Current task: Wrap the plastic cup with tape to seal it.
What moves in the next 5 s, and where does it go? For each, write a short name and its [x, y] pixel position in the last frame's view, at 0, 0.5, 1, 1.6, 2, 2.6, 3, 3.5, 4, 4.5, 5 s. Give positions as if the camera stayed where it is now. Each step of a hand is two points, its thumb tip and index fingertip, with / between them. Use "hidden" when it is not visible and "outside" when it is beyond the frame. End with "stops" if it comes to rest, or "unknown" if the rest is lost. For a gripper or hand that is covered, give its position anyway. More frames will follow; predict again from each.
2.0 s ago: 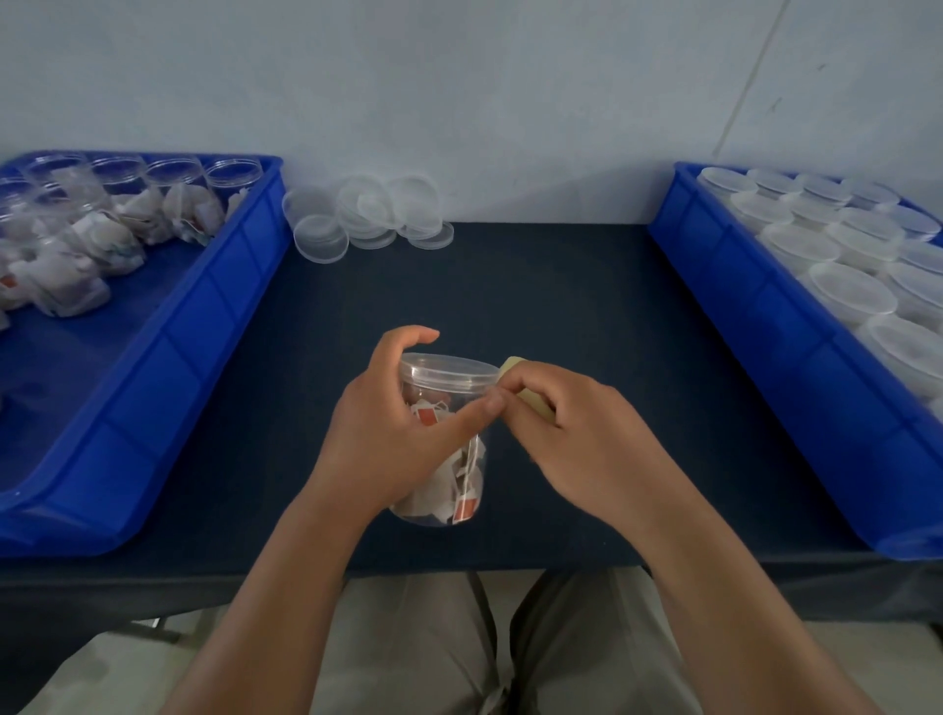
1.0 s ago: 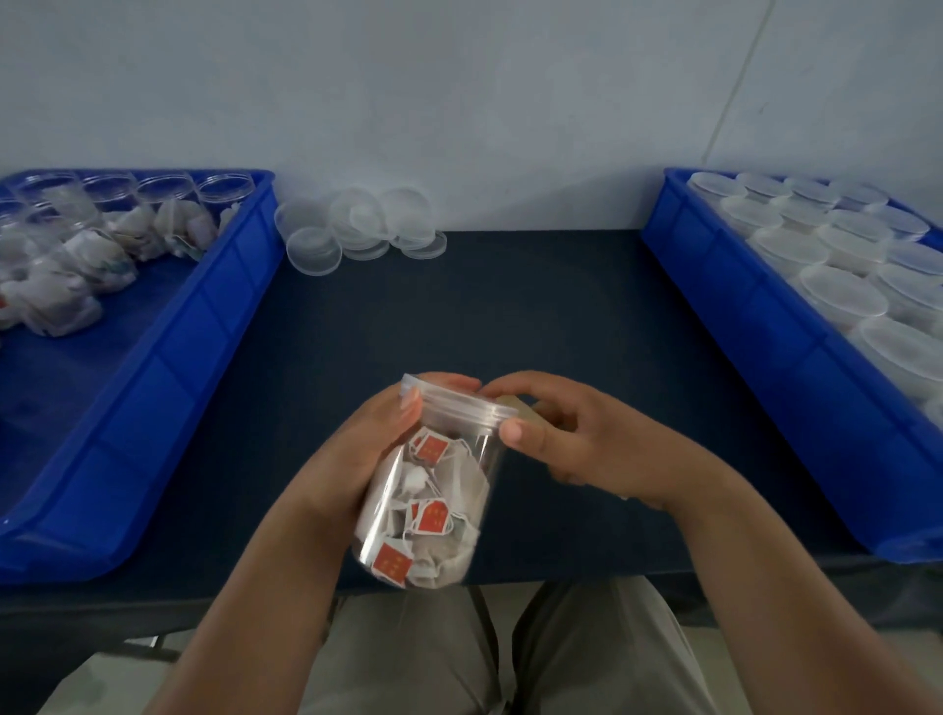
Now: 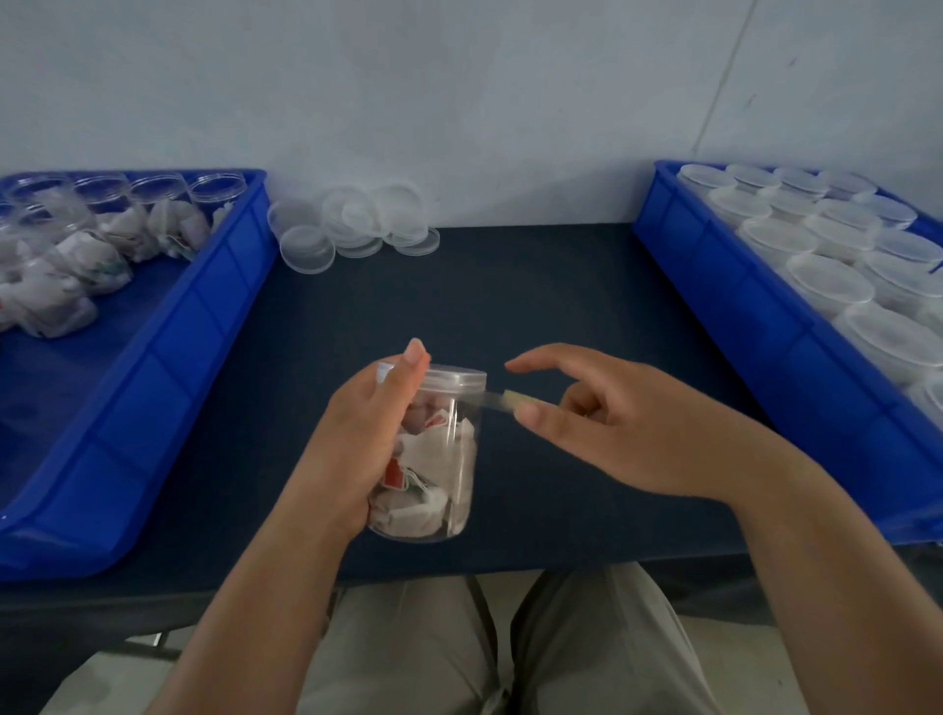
clear plastic cup of tea bags with lid: [427, 453] [450, 484] [453, 469] [440, 483] [458, 477] [447, 468] [444, 494] [454, 473] [453, 456] [432, 484] [454, 480]
yellowish tape roll: [542, 414] [540, 417] [539, 419] [541, 425] [584, 461] [547, 425] [549, 415] [551, 441] [545, 437] [562, 402] [543, 427]
left hand: [414, 338]/[444, 372] [425, 345]/[502, 413] [501, 398]/[460, 368] [419, 355]/[485, 392] [434, 358]/[474, 382] [477, 388]/[444, 364] [438, 383]/[481, 403] [487, 467]/[460, 372] [504, 458]/[448, 351] [453, 421]/[446, 363] [478, 448]/[442, 343]
right hand: [525, 399]/[503, 361] [512, 418]/[478, 374] [497, 413]/[486, 385] [522, 423]/[497, 376] [511, 442]/[478, 381] [507, 441]/[498, 368] [519, 429]/[493, 392] [495, 447]/[480, 401] [484, 444]/[481, 396] [512, 446]/[491, 372] [482, 441]/[477, 392]

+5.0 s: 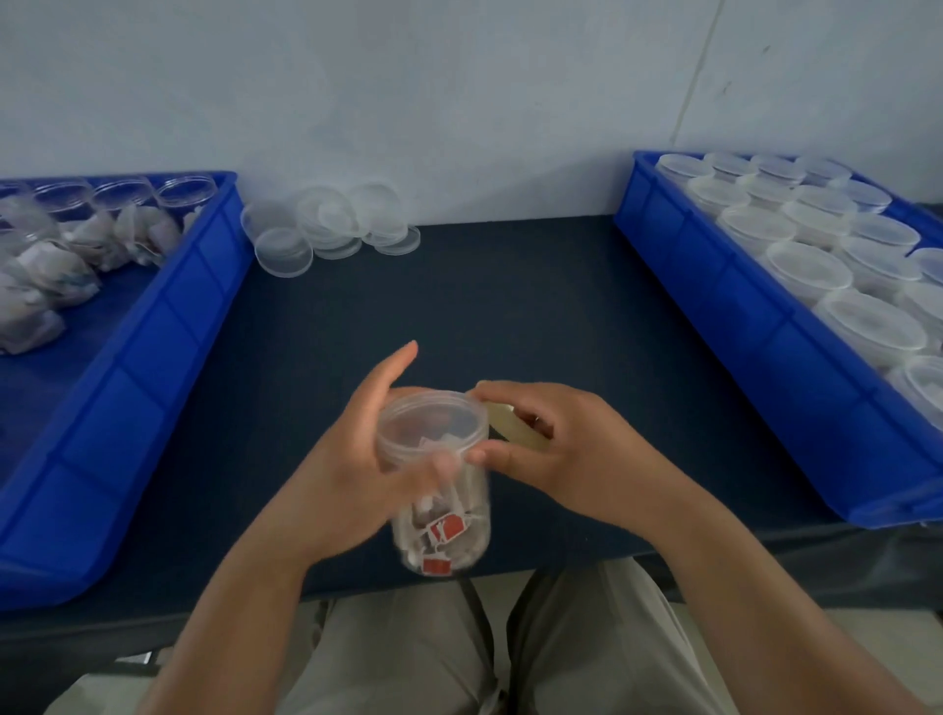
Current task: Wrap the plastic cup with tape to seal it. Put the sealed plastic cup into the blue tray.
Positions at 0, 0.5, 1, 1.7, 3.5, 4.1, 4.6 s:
clear plastic cup of tea bags with lid: [438, 486] [414, 481] [422, 489] [411, 467] [464, 453] [685, 275] hidden
yellowish tape roll: [526, 429] [530, 436] [586, 400] [574, 401] [567, 405] stops
left hand: [460, 454]/[421, 345] [460, 474]/[423, 341] [477, 466]/[454, 400] [438, 428]/[429, 375] [423, 359]/[461, 343] [433, 327]/[461, 343] unknown
right hand: [465, 446]/[460, 394] [500, 473]/[486, 460] [497, 430]/[490, 425] [523, 425]/[518, 423] [468, 456]/[445, 337] [705, 266]/[695, 167] unknown

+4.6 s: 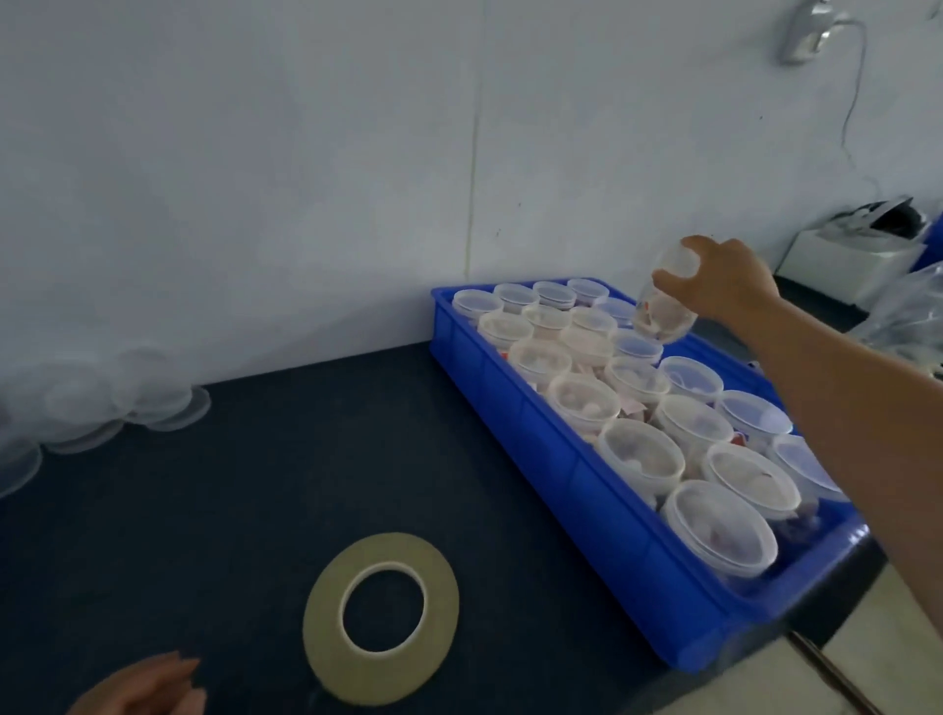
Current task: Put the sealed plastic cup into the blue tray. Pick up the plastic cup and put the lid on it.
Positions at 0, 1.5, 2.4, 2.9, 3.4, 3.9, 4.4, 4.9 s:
clear plastic cup of tea bags: outside outside outside outside outside [172, 662] [144, 676] [140, 682]
translucent round plastic lid: [9, 466] [9, 466] [9, 466] [9, 466] [9, 466] [9, 466] outside outside

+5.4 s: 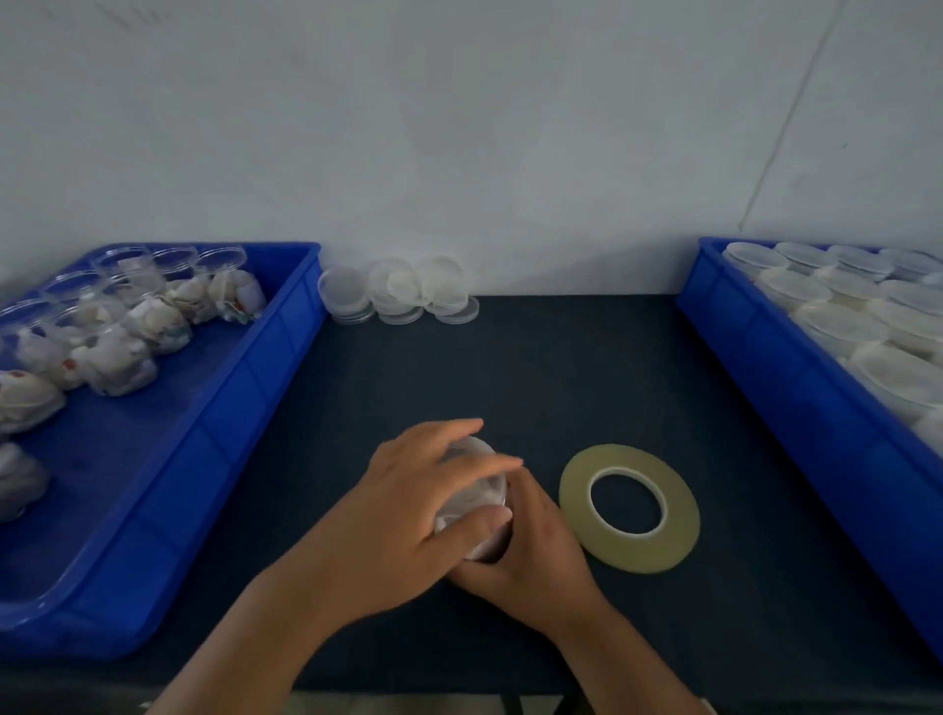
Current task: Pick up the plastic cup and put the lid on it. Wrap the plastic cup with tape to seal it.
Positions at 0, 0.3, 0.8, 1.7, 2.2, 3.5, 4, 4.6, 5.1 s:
yellowish tape roll: [629, 506] [629, 506] [629, 506] [629, 506] [629, 506] [623, 496] [613, 531] [582, 546] [601, 507]
clear plastic cup of tea bags: [476, 509] [487, 516] [505, 517] [503, 502] [496, 499] [465, 521] stops
translucent round plastic lid: [464, 481] [471, 477] [499, 494] [500, 471] [482, 467] [459, 487] stops
left hand: [508, 520]/[522, 447] [533, 494]/[505, 413] [576, 554]/[542, 512] [554, 513]/[537, 423] [524, 486]/[523, 432] [484, 487]/[437, 415] [569, 524]/[568, 501] [567, 531]/[561, 526] [498, 537]/[388, 452]
right hand: [435, 546]/[465, 471] [440, 556]/[465, 481] [451, 549]/[471, 474] [458, 536]/[490, 462] [453, 536]/[487, 462] [605, 526]/[618, 506] [602, 596]/[609, 561] [587, 560]/[545, 531] [608, 525]/[576, 526]

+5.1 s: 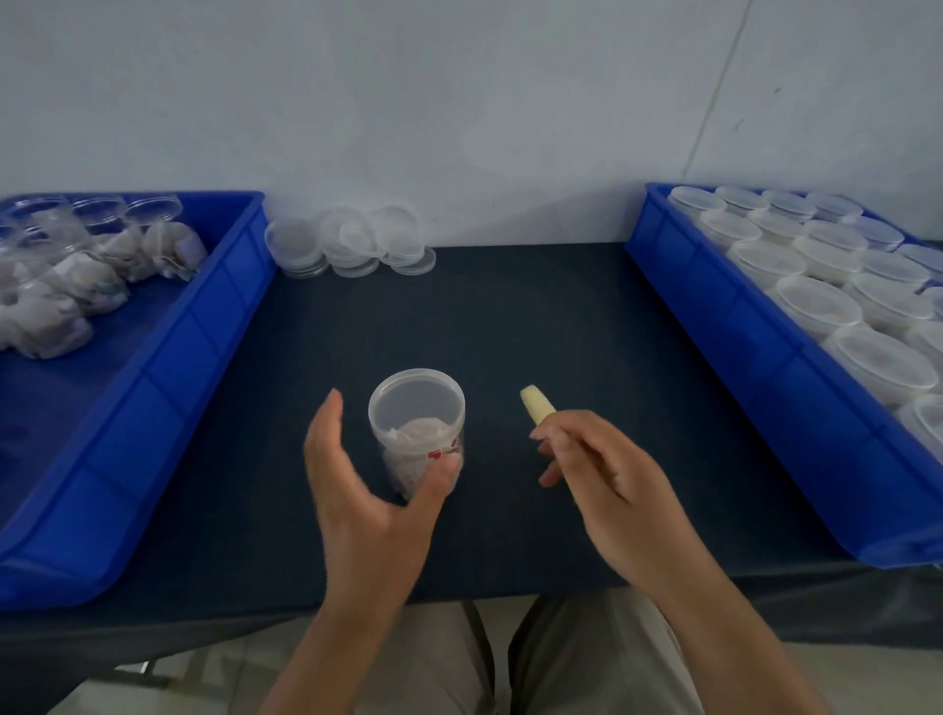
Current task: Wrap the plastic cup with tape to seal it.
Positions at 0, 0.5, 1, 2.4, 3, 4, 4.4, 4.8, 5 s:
yellowish tape roll: [551, 423] [533, 424] [534, 431] hidden hidden [543, 448] [557, 439] hidden hidden
clear plastic cup of tea bags: [420, 435] [440, 457] [439, 457] [418, 490] [439, 511] [468, 486] [457, 499] [461, 510] [467, 501]
translucent round plastic lid: [417, 407] [439, 392] [442, 393] [431, 414] [465, 426] [472, 414] [472, 423] [483, 417] [491, 422]
left hand: [457, 455]/[347, 385] [436, 406]/[391, 340] [499, 438]/[427, 359] [433, 409]/[420, 387] [440, 411]/[491, 427] [470, 413]/[440, 363] [427, 398]/[447, 374] [421, 379]/[496, 410] [438, 384]/[479, 438]
right hand: [557, 435]/[528, 439] [506, 419]/[491, 429] [499, 424]/[485, 431] [506, 425]/[478, 407] [507, 434]/[471, 409] [501, 434]/[488, 414] [533, 436]/[516, 401] [519, 432]/[489, 423] [525, 433]/[491, 426]

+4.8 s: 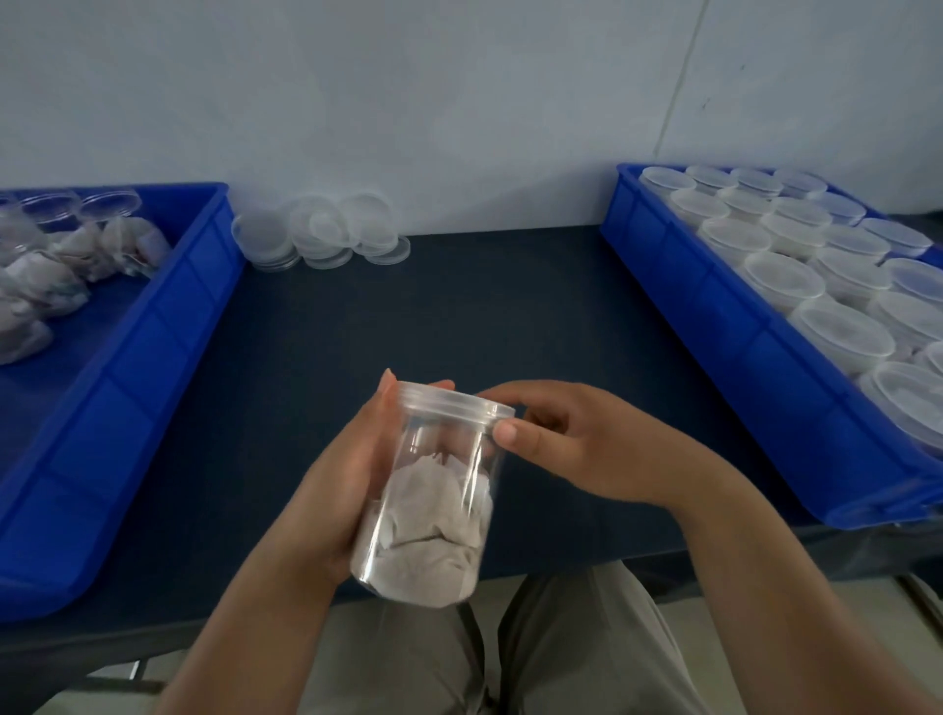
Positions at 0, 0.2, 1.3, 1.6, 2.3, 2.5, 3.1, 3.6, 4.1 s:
yellowish tape roll: hidden hidden [529, 435] [526, 447] [520, 431] [526, 440] [513, 422] [519, 425] [507, 437]
clear plastic cup of tea bags: [433, 495] [437, 486] [422, 522] [425, 545] [438, 518] [425, 506] [405, 523] [433, 494] [421, 492]
translucent round plastic lid: [454, 402] [460, 407] [434, 434] [447, 456] [437, 435] [429, 425] [404, 424] [427, 417] [411, 425]
left hand: [390, 367]/[470, 395] [406, 371]/[452, 424] [401, 423]/[464, 435] [413, 429]/[481, 450] [473, 471]/[428, 398] [457, 453]/[425, 392] [386, 446]/[439, 410] [403, 435]/[415, 373] [478, 483]/[395, 349]
right hand: [488, 415]/[462, 408] [495, 415]/[464, 412] [485, 456]/[454, 407] [485, 488]/[454, 400] [474, 456]/[465, 412] [472, 461]/[466, 401] [478, 446]/[459, 394] [466, 440]/[454, 414] [446, 450]/[445, 417]

